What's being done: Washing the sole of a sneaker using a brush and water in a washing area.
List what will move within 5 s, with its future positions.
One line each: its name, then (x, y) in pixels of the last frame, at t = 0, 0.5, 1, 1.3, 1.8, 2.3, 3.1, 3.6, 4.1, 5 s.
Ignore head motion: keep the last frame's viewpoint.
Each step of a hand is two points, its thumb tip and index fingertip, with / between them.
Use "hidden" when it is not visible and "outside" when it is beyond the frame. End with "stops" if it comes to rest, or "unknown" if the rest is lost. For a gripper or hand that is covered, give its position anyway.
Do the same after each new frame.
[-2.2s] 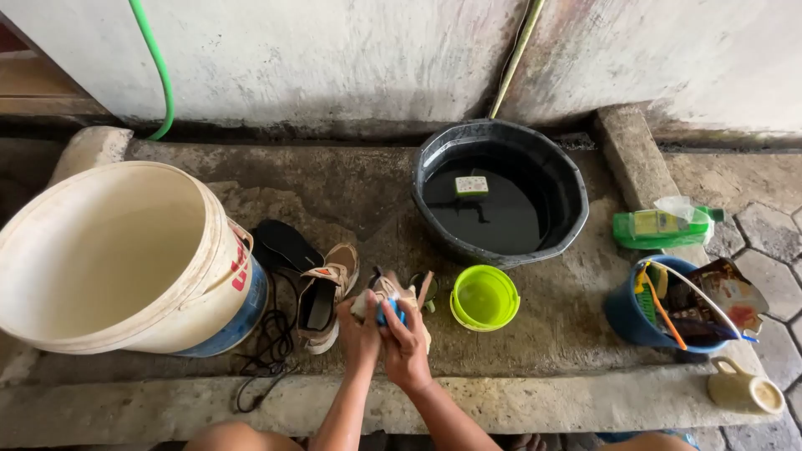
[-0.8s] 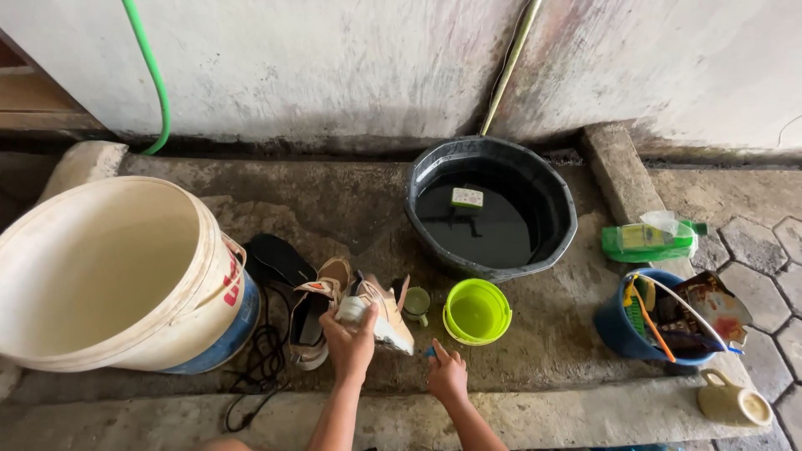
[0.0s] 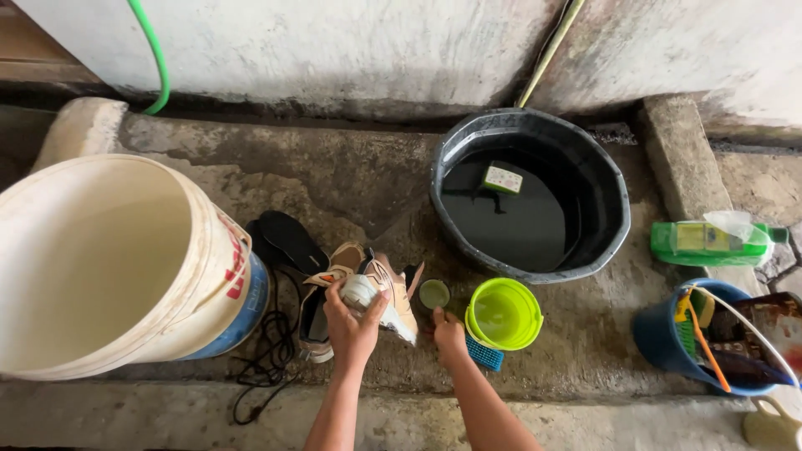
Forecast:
tan sneaker with white sole: (382, 298) (397, 318) (416, 308) (406, 291) (407, 306) (378, 303) (382, 328) (369, 340) (371, 331) (369, 311)
blue scrub brush: (484, 352) (484, 352) (484, 352) (484, 352) (484, 352) (484, 352) (484, 352) (484, 352) (484, 352) (470, 362)
pale green enamel mug: (434, 296) (400, 294) (423, 286) (482, 226) (516, 252) (474, 228) (448, 321) (438, 359) (440, 362) (432, 362)
left hand: (384, 293)/(348, 282) (404, 299)/(388, 276) (424, 302)/(398, 265) (411, 287)/(383, 256) (402, 322)/(386, 280) (382, 294)/(337, 288) (372, 297)/(352, 295) (358, 349)/(312, 308) (365, 335)/(314, 306) (348, 333)/(319, 311)
right hand: (440, 306)/(444, 313) (427, 303)/(435, 303) (450, 291)/(456, 295) (491, 246)/(496, 247) (527, 265)/(529, 257) (490, 243)/(491, 254) (458, 309)/(468, 321) (447, 363)/(446, 375) (441, 382)/(448, 374) (472, 382)/(490, 361)

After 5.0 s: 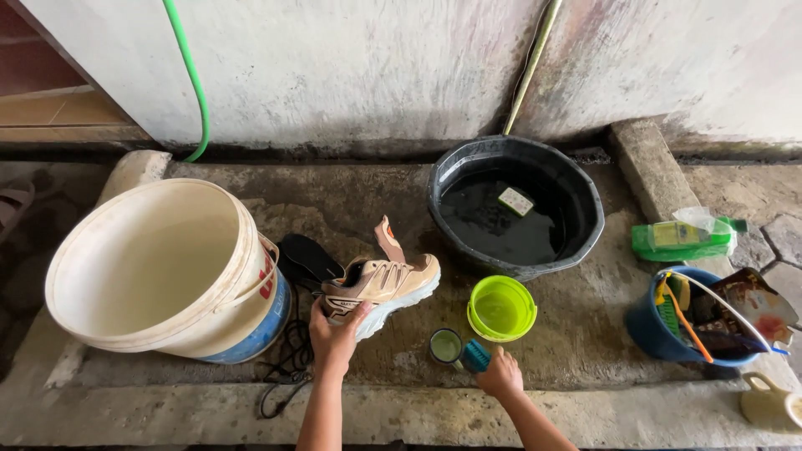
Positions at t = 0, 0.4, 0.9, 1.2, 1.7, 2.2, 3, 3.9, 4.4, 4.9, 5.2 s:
tan sneaker with white sole: (381, 288) (385, 294) (394, 303) (394, 301) (399, 295) (394, 294) (401, 294) stops
blue scrub brush: (476, 357) (474, 303) (438, 300) (456, 285) (417, 323) (439, 307) (445, 301) (446, 295) (460, 281) (407, 339) (415, 327)
left hand: (365, 303)/(340, 292) (373, 301)/(333, 303) (376, 317)/(350, 323) (378, 319)/(352, 319) (381, 312)/(359, 312) (378, 317)/(356, 316) (386, 318)/(361, 316) (381, 314)/(359, 313) (382, 314)/(358, 313) (386, 315)/(362, 311) (382, 309)/(362, 317)
right hand: (479, 375)/(495, 356) (463, 312)/(482, 284) (439, 322)/(433, 290) (451, 302)/(454, 272) (408, 346)/(406, 311) (440, 334)/(430, 302) (445, 328)/(435, 294) (447, 319)/(442, 290) (459, 307)/(457, 274) (409, 372)/(397, 336) (415, 357)/(408, 316)

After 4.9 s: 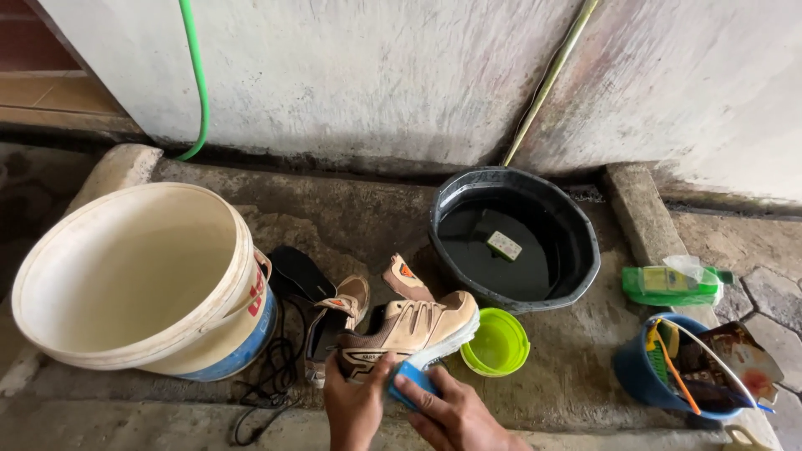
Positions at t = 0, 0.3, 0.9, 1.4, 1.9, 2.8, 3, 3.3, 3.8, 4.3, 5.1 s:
tan sneaker with white sole: (410, 336) (409, 331) (406, 337) (408, 333) (405, 329) (437, 351) (461, 342) (460, 351) (439, 347) (437, 344) (429, 337)
blue scrub brush: (411, 382) (419, 369) (438, 353) (441, 345) (423, 365) (542, 308) (560, 304) (549, 310) (444, 346) (448, 350) (448, 355)
left hand: (389, 353)/(361, 345) (385, 347)/(360, 351) (383, 350)/(366, 352) (379, 345)/(365, 348) (358, 338)/(356, 342) (354, 324)/(353, 332) (429, 386)/(392, 326) (457, 396)/(419, 335) (415, 385)/(408, 339) (423, 383)/(414, 349) (430, 361)/(404, 325)
right hand: (409, 418)/(401, 378) (416, 401)/(413, 356) (436, 377)/(430, 340) (442, 369)/(438, 333) (420, 391)/(419, 355) (507, 321)/(552, 284) (526, 317)/(573, 282) (516, 321)/(560, 285) (436, 368)/(437, 332) (442, 371)/(445, 335) (446, 380)/(436, 349)

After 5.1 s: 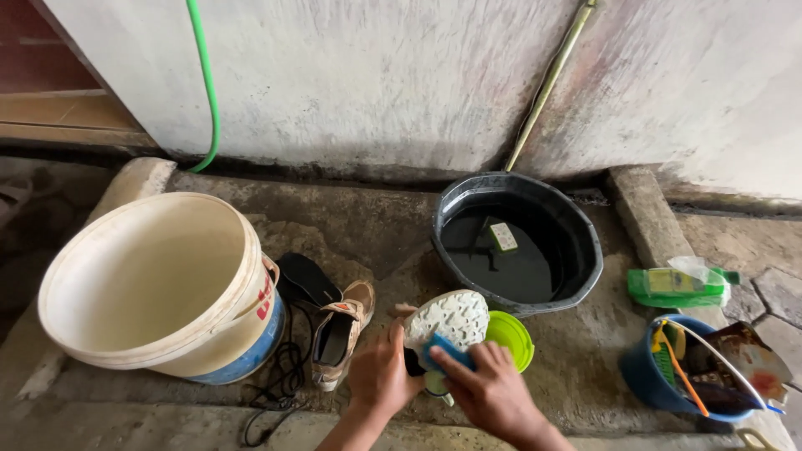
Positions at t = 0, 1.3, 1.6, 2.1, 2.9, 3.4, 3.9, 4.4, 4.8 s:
tan sneaker with white sole: (429, 338) (426, 359) (423, 356) (423, 347) (424, 345) (418, 343) (422, 341) stops
blue scrub brush: (446, 355) (473, 319) (464, 333) (431, 360) (433, 365) (495, 329) (463, 329) (448, 341) (454, 342)
left hand: (430, 363)/(403, 327) (428, 400)/(397, 340) (426, 401)/(394, 347) (422, 399)/(401, 357) (422, 383)/(392, 341) (421, 383)/(379, 345) (427, 381)/(391, 343) (423, 381)/(393, 349) (423, 387)/(394, 329)
right hand: (444, 380)/(434, 349) (486, 331)/(462, 317) (476, 351)/(466, 328) (446, 371)/(423, 362) (457, 377)/(425, 368) (507, 321)/(497, 303) (472, 346)/(456, 324) (460, 355)/(442, 336) (466, 364)/(452, 334)

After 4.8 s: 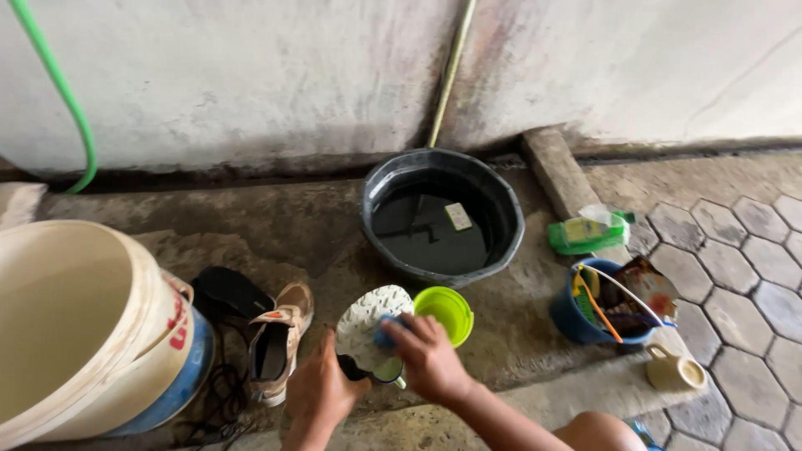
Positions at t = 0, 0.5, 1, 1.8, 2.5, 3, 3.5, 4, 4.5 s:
tan sneaker with white sole: (363, 338) (368, 342) (377, 333) (358, 330) (350, 342) (342, 343) (355, 322) (345, 338) (348, 340)
blue scrub brush: (390, 331) (499, 317) (460, 353) stops
green scrub brush: (585, 306) (585, 306) (585, 306) (585, 290) (446, 311) (442, 319) (343, 343) (366, 309) (369, 313)
left hand: (367, 381)/(329, 328) (379, 377)/(329, 329) (385, 370)/(345, 326) (371, 359)/(320, 323) (355, 377)/(323, 339) (335, 381)/(305, 335) (358, 363)/(322, 326) (356, 375)/(310, 333) (360, 380)/(311, 331)
right hand: (405, 349)/(386, 323) (510, 303)/(503, 306) (577, 316)/(583, 320) (579, 296)/(594, 304) (455, 310)/(458, 293) (432, 324)/(438, 319) (360, 382)/(350, 337) (381, 337)/(376, 301) (375, 344)/(376, 304)

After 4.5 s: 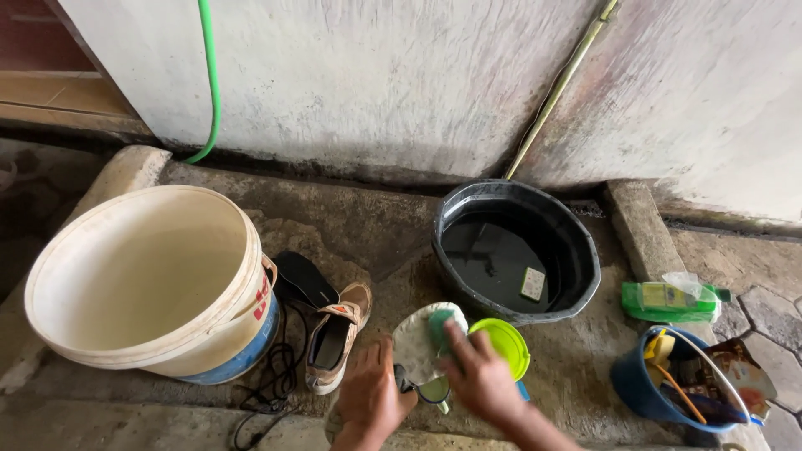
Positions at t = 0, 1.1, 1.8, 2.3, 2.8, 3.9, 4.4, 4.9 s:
tan sneaker with white sole: (414, 351) (413, 344) (409, 345) (411, 346) (406, 352) (410, 366) (413, 361) (423, 372)
green scrub brush: (442, 330) (427, 349) (441, 335) (453, 333) (444, 335) (457, 335) (453, 355) (474, 333)
left hand: (417, 392)/(382, 334) (386, 365)/(382, 334) (415, 386)/(377, 333) (411, 386)/(380, 334) (415, 390)/(387, 353) (424, 394)/(402, 363) (415, 401)/(397, 356) (415, 410)/(406, 367)
right hand: (442, 361)/(451, 323) (435, 382)/(438, 345) (445, 368)/(453, 331) (457, 365)/(463, 326) (449, 366)/(454, 331) (476, 344)/(459, 328) (485, 358)/(447, 352) (492, 350)/(472, 328)

